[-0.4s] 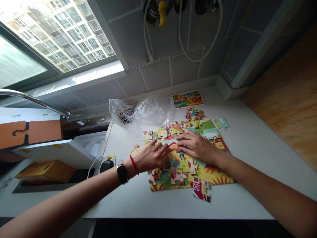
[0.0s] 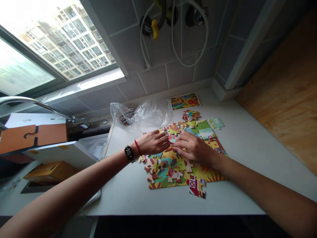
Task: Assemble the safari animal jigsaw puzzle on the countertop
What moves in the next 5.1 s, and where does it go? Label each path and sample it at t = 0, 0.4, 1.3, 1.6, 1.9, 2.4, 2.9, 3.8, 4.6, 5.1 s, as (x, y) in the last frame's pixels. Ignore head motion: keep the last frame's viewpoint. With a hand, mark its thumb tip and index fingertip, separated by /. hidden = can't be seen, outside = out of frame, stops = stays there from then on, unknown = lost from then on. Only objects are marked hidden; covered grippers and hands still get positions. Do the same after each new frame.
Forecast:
brown and pink pig body puzzle piece: hidden hidden hidden hidden hidden hidden (148, 152) (167, 147) (165, 147) (164, 143)
pink pig face puzzle piece: (173, 175) (173, 175) (173, 175) (173, 175) (173, 175) (173, 175) (173, 175) (173, 175) (173, 175) (170, 163)
left hand: (169, 145)/(166, 144) (173, 148)/(167, 146) (169, 147)/(167, 145) (164, 148)/(166, 143) (156, 151)/(160, 141) (152, 153)/(154, 148) (148, 157)/(149, 151) (165, 149)/(164, 152) (162, 149)/(165, 147) (156, 141)/(158, 142)
right hand: (174, 148)/(173, 148) (175, 150)/(176, 153) (174, 151)/(175, 153) (175, 150)/(174, 151) (176, 149)/(175, 148) (177, 146)/(175, 146) (177, 146)/(174, 146) (173, 151)/(169, 150) (174, 182)/(167, 168) (172, 164)/(166, 160)

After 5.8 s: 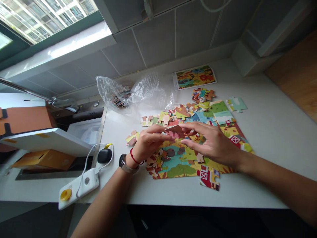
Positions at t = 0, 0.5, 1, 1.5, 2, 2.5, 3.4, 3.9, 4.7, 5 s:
brown and pink pig body puzzle piece: (174, 132) (176, 142) (184, 137) (180, 148) (181, 147) (180, 147) (188, 147) (187, 141) stops
pink pig face puzzle piece: (187, 132) (189, 138) (188, 131) (186, 139) (186, 139) (186, 140) hidden hidden hidden hidden
brown puzzle piece with pink patch: hidden hidden hidden (142, 149) (140, 148) (142, 147) (163, 128) (182, 127) (179, 129) (179, 130)
left hand: (167, 136)/(174, 140) (162, 131)/(167, 130) (142, 149)/(146, 144) (143, 163)/(142, 153) (141, 152)/(136, 146) (142, 150)/(138, 149) (163, 140)/(154, 135) (180, 135)/(169, 131) (184, 137)/(177, 138) (183, 136)/(175, 137)
right hand: (183, 141)/(176, 127) (182, 143)/(174, 130) (185, 146)/(177, 125) (180, 147)/(188, 142) (182, 146)/(188, 143) (180, 148)/(187, 145) (184, 142)/(176, 127) (184, 138)/(183, 135) (182, 139)/(182, 136) (182, 140)/(182, 137)

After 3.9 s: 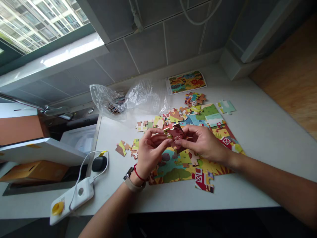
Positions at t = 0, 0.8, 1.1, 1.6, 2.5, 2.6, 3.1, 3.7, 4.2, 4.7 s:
brown and pink pig body puzzle piece: (180, 145) (179, 145) (180, 147) (180, 148) (184, 148) (185, 148) (190, 158) (177, 148) (176, 156) (177, 157)
pink pig face puzzle piece: hidden hidden hidden hidden hidden hidden (181, 135) hidden hidden (180, 153)
brown puzzle piece with pink patch: (174, 131) (172, 134) (172, 134) (170, 136) (171, 136) (170, 138) (179, 150) (169, 150) (168, 153) (167, 156)
left hand: (173, 140)/(163, 136) (176, 141)/(170, 142) (175, 140)/(169, 141) (176, 141)/(166, 143) (178, 143)/(169, 141) (180, 145)/(172, 142) (184, 156)/(175, 143) (171, 146)/(164, 132) (174, 158)/(174, 141) (136, 127)/(139, 124)
right hand: (176, 142)/(176, 139) (174, 143)/(175, 140) (175, 144)/(175, 141) (175, 146)/(175, 140) (178, 140)/(176, 139) (178, 141)/(176, 138) (177, 144)/(170, 128) (179, 146)/(170, 136) (177, 160)/(166, 155) (177, 160)/(168, 149)

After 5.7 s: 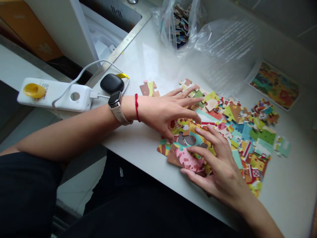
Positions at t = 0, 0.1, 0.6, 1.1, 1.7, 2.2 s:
brown and pink pig body puzzle piece: (187, 163) (187, 162) (182, 155) stops
pink pig face puzzle piece: (197, 163) (196, 162) (191, 156) stops
brown puzzle piece with pink patch: (176, 155) (175, 154) (171, 148) (170, 149) stops
left hand: (173, 138)/(198, 124) (175, 133)/(196, 121) (179, 133)/(195, 124) (173, 141)/(195, 125) (174, 146)/(195, 128) (173, 142)/(195, 125)
right hand: (186, 164)/(189, 150) (185, 163)/(188, 150) (177, 160)/(183, 143) (188, 163)/(189, 152) (188, 160)/(186, 150) (189, 159)/(189, 145)

